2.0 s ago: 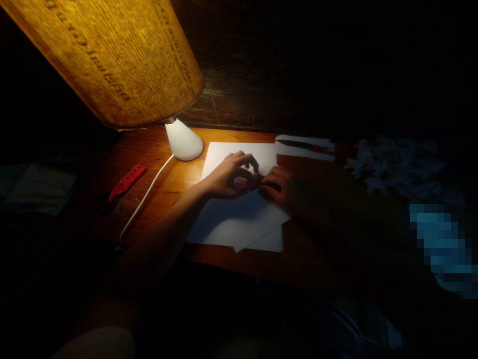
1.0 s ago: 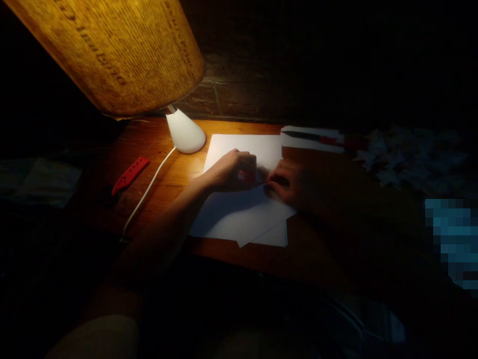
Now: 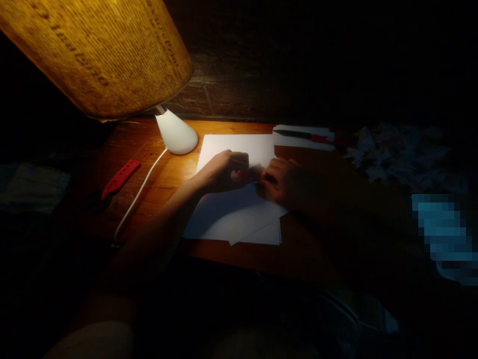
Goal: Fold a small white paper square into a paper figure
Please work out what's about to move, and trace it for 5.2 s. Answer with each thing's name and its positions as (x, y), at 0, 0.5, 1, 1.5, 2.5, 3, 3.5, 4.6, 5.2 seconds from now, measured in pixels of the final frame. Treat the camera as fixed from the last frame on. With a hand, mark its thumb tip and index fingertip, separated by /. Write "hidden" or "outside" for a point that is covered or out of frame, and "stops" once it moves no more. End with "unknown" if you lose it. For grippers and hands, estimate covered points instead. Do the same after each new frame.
left hand: (246, 179)/(240, 181) (248, 178)/(240, 181) (243, 179)/(242, 180) (247, 178)/(241, 181) (247, 178)/(242, 182) (248, 178)/(243, 180) (244, 177)/(251, 180) (238, 179)/(255, 183) (240, 178)/(250, 184)

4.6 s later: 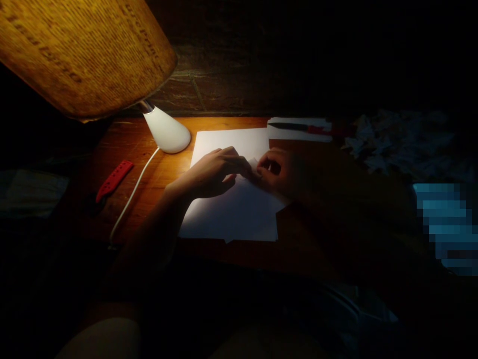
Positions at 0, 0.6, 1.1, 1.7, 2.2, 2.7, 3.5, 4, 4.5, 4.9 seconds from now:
loose white paper sheet: (236, 197) (236, 197) (236, 197) (236, 197) (250, 197) stops
left hand: (232, 176)/(249, 179) (234, 175)/(245, 180) (231, 175)/(244, 181) (224, 178)/(243, 177) (231, 190)/(246, 185) (229, 189)/(250, 185) (227, 187)/(249, 182) (227, 185)/(249, 184) stops
right hand: (258, 170)/(257, 173) (260, 184)/(257, 187) (256, 183)/(258, 188) (259, 184)/(253, 187) (264, 184)/(252, 183) (265, 185)/(252, 183) (260, 183)/(250, 182) (251, 180)/(251, 183) (255, 183)/(250, 186) (255, 182)/(248, 184)

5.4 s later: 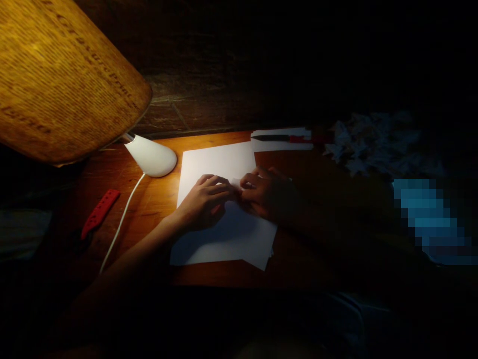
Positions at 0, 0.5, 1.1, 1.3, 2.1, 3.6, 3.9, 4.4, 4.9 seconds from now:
small folded white paper: (236, 185) (236, 186) (240, 186) (240, 186) (241, 186) (245, 188) (244, 188) (239, 190) (234, 190)
right hand: (238, 199)/(244, 201) (240, 199)/(241, 199) (247, 196)/(246, 200) (247, 194)/(247, 199) (246, 192)/(248, 198) (256, 183)/(254, 186) (252, 186)/(252, 187) (245, 189)/(243, 187) (241, 193)/(236, 196)

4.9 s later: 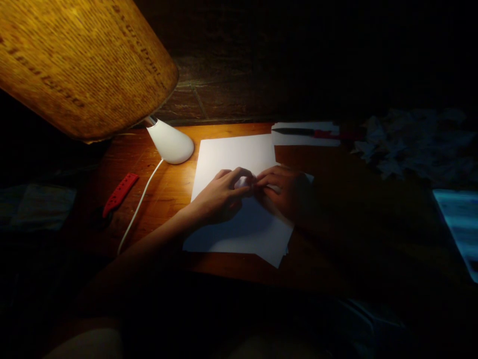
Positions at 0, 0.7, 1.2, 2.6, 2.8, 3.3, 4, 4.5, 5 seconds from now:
small folded white paper: (251, 183) (254, 185) (256, 186) (254, 185) (251, 185) (250, 189) (257, 190) (258, 192) (262, 194)
left hand: (236, 196)/(254, 193) (234, 197)/(251, 195) (235, 198)/(251, 194) (234, 192)/(251, 183) (234, 192)/(247, 182) (235, 195)/(246, 193) (235, 199)/(251, 200) (237, 202)/(255, 204) (237, 203)/(258, 202)
right hand: (257, 186)/(252, 189) (257, 188)/(253, 191) (266, 192)/(254, 185) (266, 193)/(255, 188) (258, 201)/(254, 191) (254, 206)/(258, 191) (262, 200)/(256, 188) (266, 198)/(255, 192) (267, 195)/(258, 192)

